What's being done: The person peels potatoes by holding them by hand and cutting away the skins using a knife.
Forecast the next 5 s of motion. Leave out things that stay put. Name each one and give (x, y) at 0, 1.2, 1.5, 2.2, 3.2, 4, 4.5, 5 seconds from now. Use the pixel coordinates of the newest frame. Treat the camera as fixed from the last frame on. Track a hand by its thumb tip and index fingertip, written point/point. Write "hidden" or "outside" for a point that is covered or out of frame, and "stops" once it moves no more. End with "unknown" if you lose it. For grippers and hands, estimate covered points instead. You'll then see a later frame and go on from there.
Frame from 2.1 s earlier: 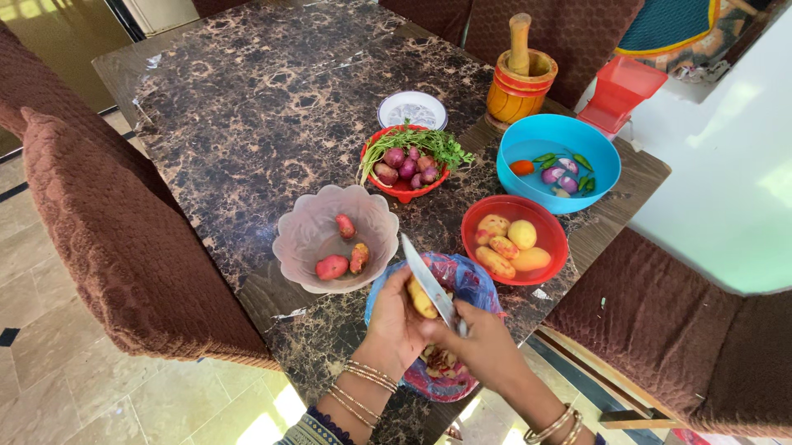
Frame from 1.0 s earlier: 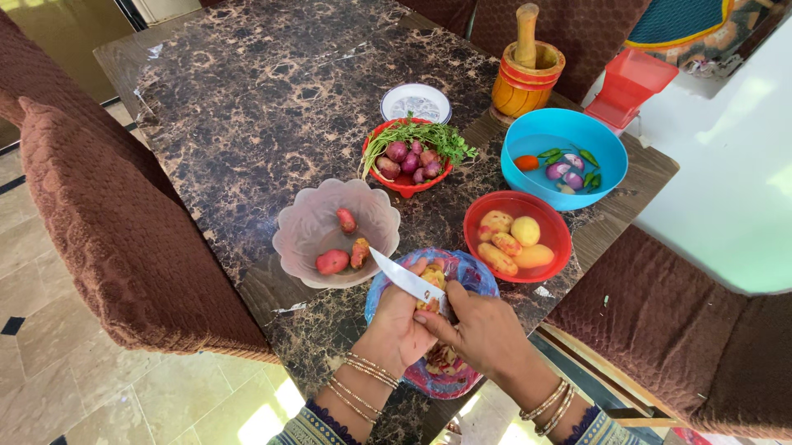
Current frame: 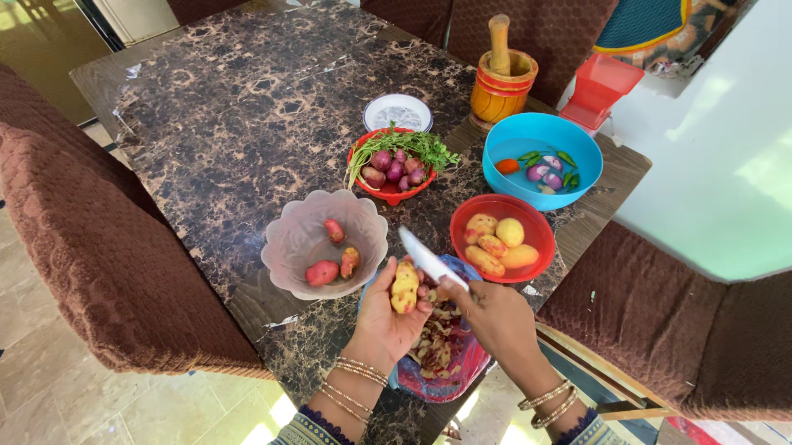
black-handled kitchen knife: (445, 274) (414, 300) (426, 282) (433, 274) (440, 280) (416, 288) (416, 282) (434, 252)
mostly peeled yellow potato: (405, 287) (415, 285) (413, 297) (405, 285) (396, 288) (417, 290) (425, 279) (420, 276)
left hand: (390, 260)/(407, 263) (387, 266)/(405, 266) (393, 262)/(422, 267) (378, 274)/(393, 265) (383, 271)/(399, 259) (414, 268)/(420, 257) (398, 260)/(408, 269) (400, 259)/(412, 266)
right hand: (446, 285)/(468, 311) (411, 320)/(440, 298) (404, 323)/(447, 296) (436, 301)/(458, 296) (419, 309)/(437, 311) (406, 320)/(439, 297) (423, 301)/(455, 289) (428, 292)/(458, 282)

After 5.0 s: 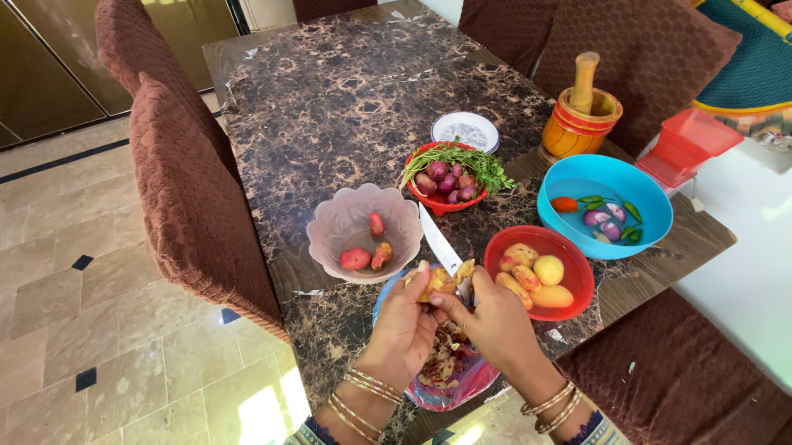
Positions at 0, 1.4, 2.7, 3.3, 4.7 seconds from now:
black-handled kitchen knife: (453, 263) (409, 303) (417, 298) (433, 302) (443, 321)
mostly peeled yellow potato: (434, 283) (398, 312) (432, 294) (429, 318) (415, 310)
left hand: (420, 263)/(430, 272) (393, 275)/(418, 278) (415, 271)/(431, 271) (429, 289)/(447, 284) (403, 281)/(416, 283)
right hand: (437, 299)/(471, 299) (370, 339)/(419, 325) (413, 317)/(445, 323) (402, 334)/(446, 333) (470, 310)/(450, 369)

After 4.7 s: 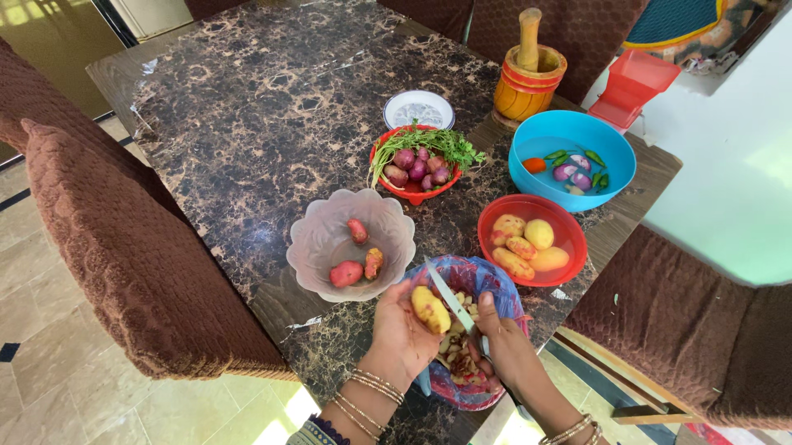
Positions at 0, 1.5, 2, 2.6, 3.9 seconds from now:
black-handled kitchen knife: (462, 314) (444, 301) (462, 316) (460, 296) (469, 301)
mostly peeled yellow potato: (429, 309) (448, 307) (436, 303) (444, 309) (428, 302)
left hand: (408, 283)/(423, 282) (424, 278)/(433, 276) (415, 282)/(430, 277) (436, 279)/(453, 276) (408, 277)/(418, 272)
right hand: (487, 296)/(481, 360) (449, 324)/(479, 320) (479, 305)/(473, 358) (435, 332)/(477, 324) (483, 308)/(501, 337)

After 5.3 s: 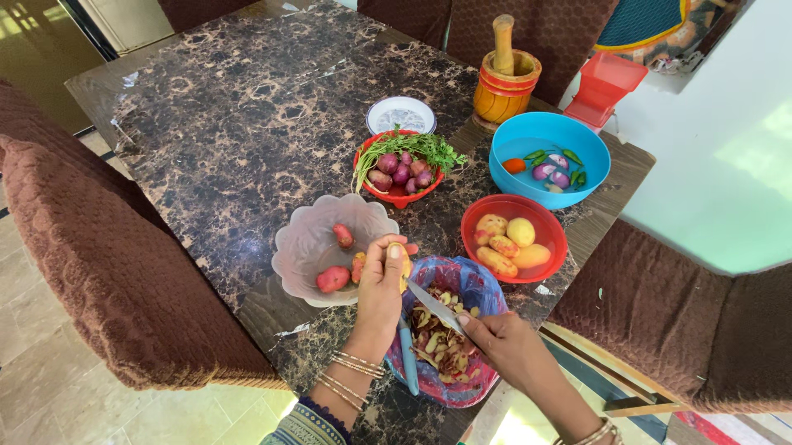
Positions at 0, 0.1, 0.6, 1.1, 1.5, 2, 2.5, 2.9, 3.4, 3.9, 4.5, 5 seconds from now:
black-handled kitchen knife: (450, 320) (453, 313) (449, 320) (441, 318) (443, 314) (432, 317) (454, 350) (448, 351) (454, 332) (457, 299) (484, 292) (497, 275)
mostly peeled yellow potato: (400, 266) (399, 268) (399, 272) (397, 272) (398, 275) (391, 273) (399, 281) (403, 285) (401, 305) (426, 309) (443, 279) (467, 261)
left hand: (395, 247)/(405, 242) (392, 246)/(403, 245) (392, 254)/(404, 262) (395, 254)/(398, 252) (396, 259)/(396, 251) (386, 262)/(388, 254) (392, 263)/(393, 255) (394, 265)/(403, 267) (392, 276)/(402, 281) (417, 283)/(424, 279) (438, 277)/(438, 258) (474, 280)/(455, 244)
right hand: (461, 318)/(472, 353) (468, 314)/(487, 337) (457, 317)/(472, 357) (452, 318)/(461, 360) (457, 322)/(481, 339) (438, 314)/(451, 339) (454, 355)/(473, 378) (456, 341)/(463, 383) (469, 344)/(484, 361) (435, 318)/(450, 314) (470, 294)/(462, 295) (481, 290)/(473, 273)

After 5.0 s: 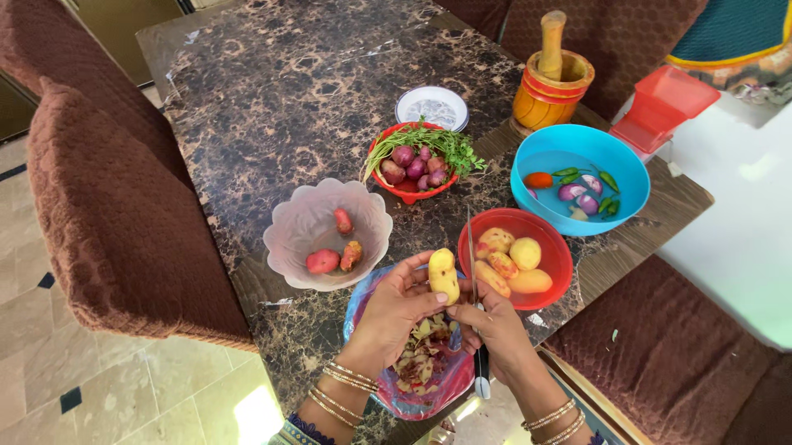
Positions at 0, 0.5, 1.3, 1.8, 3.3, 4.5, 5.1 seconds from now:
black-handled kitchen knife: (475, 297) (459, 265) (435, 257) (430, 260) (413, 285) (435, 293) (441, 299)
mostly peeled yellow potato: (443, 276) (430, 275) (429, 270) (428, 272) (415, 295) (395, 278) (422, 289)
left hand: (443, 298)/(438, 256) (426, 275)/(438, 254) (405, 268)/(425, 255) (400, 270)/(419, 256) (390, 272)/(419, 265) (364, 260)/(392, 256) (399, 267)/(428, 268)
right hand: (453, 309)/(453, 289) (440, 294)/(471, 287) (426, 285)/(452, 282) (417, 284)/(444, 291) (385, 318)/(432, 292) (417, 320)/(437, 325) (415, 315)/(436, 307)

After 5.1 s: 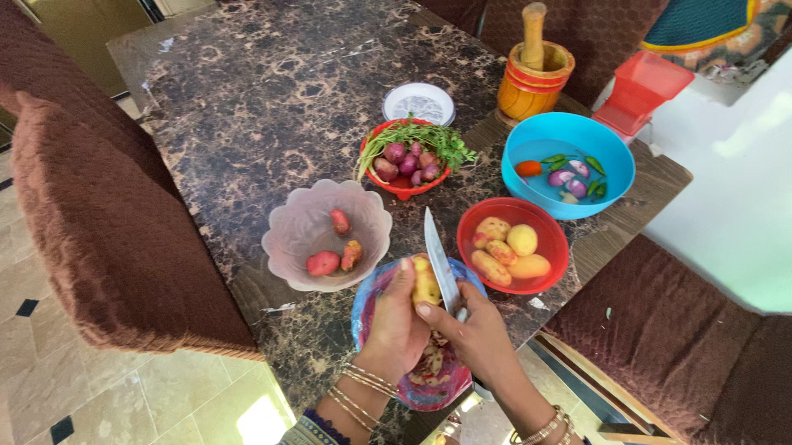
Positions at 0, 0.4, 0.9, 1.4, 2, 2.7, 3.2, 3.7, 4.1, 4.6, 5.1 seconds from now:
black-handled kitchen knife: (448, 289) (525, 250) (485, 247) (420, 263) (383, 279) (391, 278) (413, 286) (408, 291) (422, 287) (424, 286) (422, 276)
mostly peeled yellow potato: (423, 283) (473, 241) stops
large red-skinned potato: (322, 263) (322, 263) (322, 263) (322, 263) (315, 259) (335, 254) (348, 275) (371, 290) (397, 292) (414, 293) (417, 289)
left hand: (403, 262)/(432, 260) (460, 281)/(469, 254) (446, 277)/(443, 269) (396, 293)/(406, 278) (332, 257)/(336, 258) (321, 236)/(356, 233) (338, 251)/(359, 251) (360, 266)/(378, 264) (396, 258)/(409, 273) (401, 262)/(416, 264) (402, 256)/(417, 261)
right hand: (424, 307)/(442, 298) (501, 266)/(524, 266) (467, 272)/(486, 265) (425, 279)/(419, 283) (379, 296)/(375, 293) (387, 290)/(379, 290) (418, 291)/(413, 320) (363, 316)/(409, 326) (382, 319)/(435, 308) (399, 316)/(441, 302) (408, 311)/(445, 298)

